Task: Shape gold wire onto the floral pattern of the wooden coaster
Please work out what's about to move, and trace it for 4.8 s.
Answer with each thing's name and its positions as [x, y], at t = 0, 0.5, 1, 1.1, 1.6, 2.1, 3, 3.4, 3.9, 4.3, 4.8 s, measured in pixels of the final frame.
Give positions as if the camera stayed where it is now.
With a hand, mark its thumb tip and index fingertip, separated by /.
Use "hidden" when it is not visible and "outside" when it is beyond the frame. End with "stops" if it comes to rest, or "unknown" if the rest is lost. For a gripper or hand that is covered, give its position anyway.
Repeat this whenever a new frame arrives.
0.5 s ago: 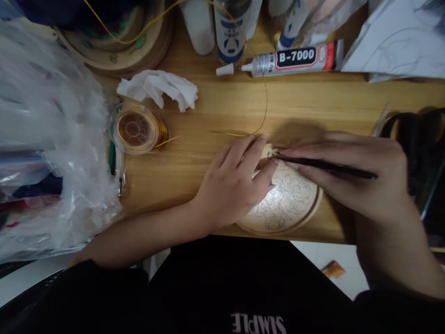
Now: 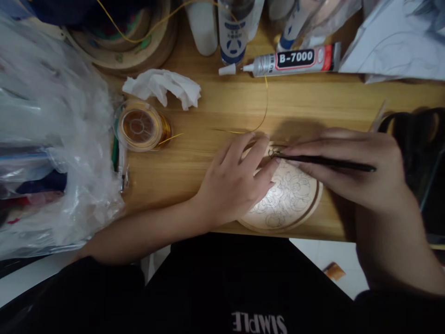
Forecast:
black tweezers: [325, 162] [325, 159] [324, 162] [323, 164] [324, 164] [325, 162] [329, 158] [365, 148] [368, 145] [337, 156] [335, 156]
left hand: [268, 177]/[272, 160] [269, 177]/[272, 160] [270, 177]/[272, 160] [270, 177]/[272, 161] [269, 169]/[266, 160] [269, 166]/[268, 161] [267, 166]/[270, 157] stops
right hand: [295, 168]/[283, 154] [293, 166]/[280, 154] [290, 167]/[279, 153] [289, 167]/[279, 154] [291, 167]/[281, 153] [290, 165]/[283, 154] [290, 164]/[288, 155] [302, 153]/[305, 135] [308, 150]/[312, 135] [299, 160]/[295, 155] [297, 161]/[293, 156]

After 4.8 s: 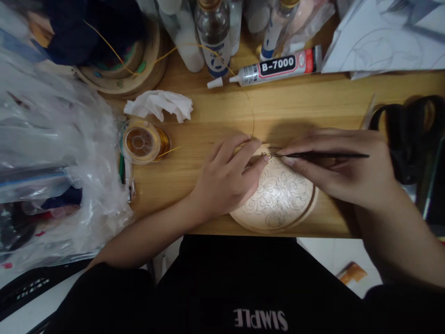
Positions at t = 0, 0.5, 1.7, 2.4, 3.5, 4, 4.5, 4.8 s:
black tweezers: [321, 155] [322, 153] [329, 145] [312, 151] [347, 133] [374, 125] [327, 150] [315, 153]
left hand: [258, 170]/[265, 160] [261, 169]/[263, 161] [257, 169]/[263, 160] [258, 169]/[263, 160] [254, 168]/[262, 161] [267, 179]/[271, 160] [273, 185]/[271, 159] [271, 188]/[269, 159]
right hand: [288, 162]/[283, 157] [288, 161]/[282, 155] [289, 160]/[287, 145] [301, 174]/[285, 138] [338, 126]/[324, 122] [317, 138]/[316, 127] [294, 160]/[286, 140] [291, 165]/[279, 146]

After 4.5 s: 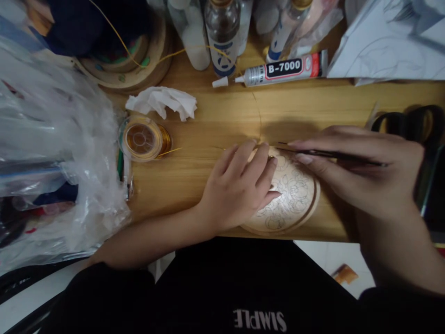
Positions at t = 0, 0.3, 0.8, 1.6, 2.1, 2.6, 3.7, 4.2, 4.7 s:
black tweezers: [332, 155] [319, 158] [317, 161] [318, 161] [317, 162] [315, 167] [346, 143] [348, 135] [343, 139]
left hand: [274, 187]/[274, 162] [271, 191]/[272, 162] [271, 198]/[271, 159] [271, 198]/[271, 159] [271, 199]/[270, 160] [271, 196]/[271, 160] [271, 195]/[273, 160] [265, 179]/[266, 162] [268, 178]/[267, 163]
right hand: [297, 163]/[292, 144] [294, 168]/[284, 148] [291, 170]/[280, 160] [291, 168]/[280, 160] [291, 169]/[278, 160] [290, 173]/[276, 161] [303, 152]/[302, 138] [310, 142]/[308, 134] [306, 145]/[304, 143]

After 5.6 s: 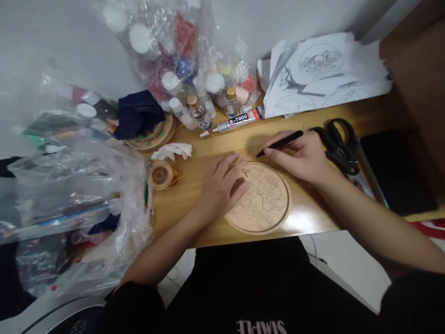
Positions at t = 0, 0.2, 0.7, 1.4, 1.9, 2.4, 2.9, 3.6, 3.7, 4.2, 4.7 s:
left hand: [245, 182]/[248, 164] [239, 175]/[245, 167] [240, 180]/[250, 172] [238, 177]/[243, 172] [238, 180]/[245, 177] [238, 181]/[244, 177] [238, 181]/[245, 179] [239, 184]/[247, 181] [239, 184]/[247, 181] [246, 185]/[249, 174] [252, 191]/[252, 172]

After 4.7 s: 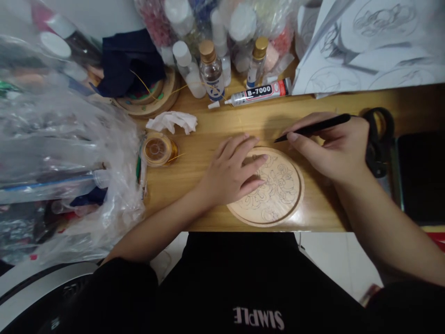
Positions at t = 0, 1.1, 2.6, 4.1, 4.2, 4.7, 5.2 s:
black tweezers: [313, 128] [314, 126] [314, 122] [307, 156] [306, 156] [306, 155] [291, 161]
round wooden coaster with floral pattern: [265, 186] [266, 186] [269, 200] stops
long strand of gold wire: hidden hidden [221, 115] [275, 165] [274, 163] [258, 163] [230, 167]
left hand: [262, 181]/[265, 159] [254, 169]/[261, 155] [204, 95]/[207, 81] [251, 178]/[272, 172] [257, 176]/[274, 165] [248, 165]/[249, 169] [235, 165]/[231, 170]
right hand: [289, 136]/[285, 134] [288, 134]/[286, 132] [294, 122]/[293, 126] [278, 175]/[276, 170] [278, 172]/[276, 170] [283, 166]/[282, 170] [283, 172]/[291, 172]

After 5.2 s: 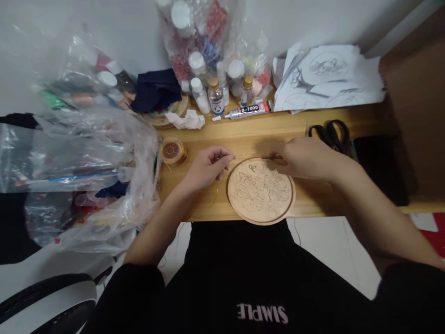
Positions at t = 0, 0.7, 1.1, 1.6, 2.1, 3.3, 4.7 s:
black tweezers: [277, 158] [266, 153] [288, 169] [271, 148] [261, 167] [262, 177] [288, 139]
round wooden coaster with floral pattern: [261, 190] [264, 188] [266, 188] [272, 177] [267, 168] stops
long strand of gold wire: [229, 160] [230, 175] [232, 174] [236, 171] [242, 164] [242, 175] hidden
left hand: [233, 158]/[230, 161] [232, 176]/[232, 182] [235, 175]/[234, 180] [243, 174]/[243, 177] [243, 165]/[244, 168] [240, 175]/[243, 181] unknown
right hand: [271, 167]/[278, 166] [260, 163]/[265, 161] [281, 172]/[287, 166] [268, 149]/[267, 144] [252, 166]/[246, 166] [257, 175]/[252, 180] [291, 120]/[265, 143]

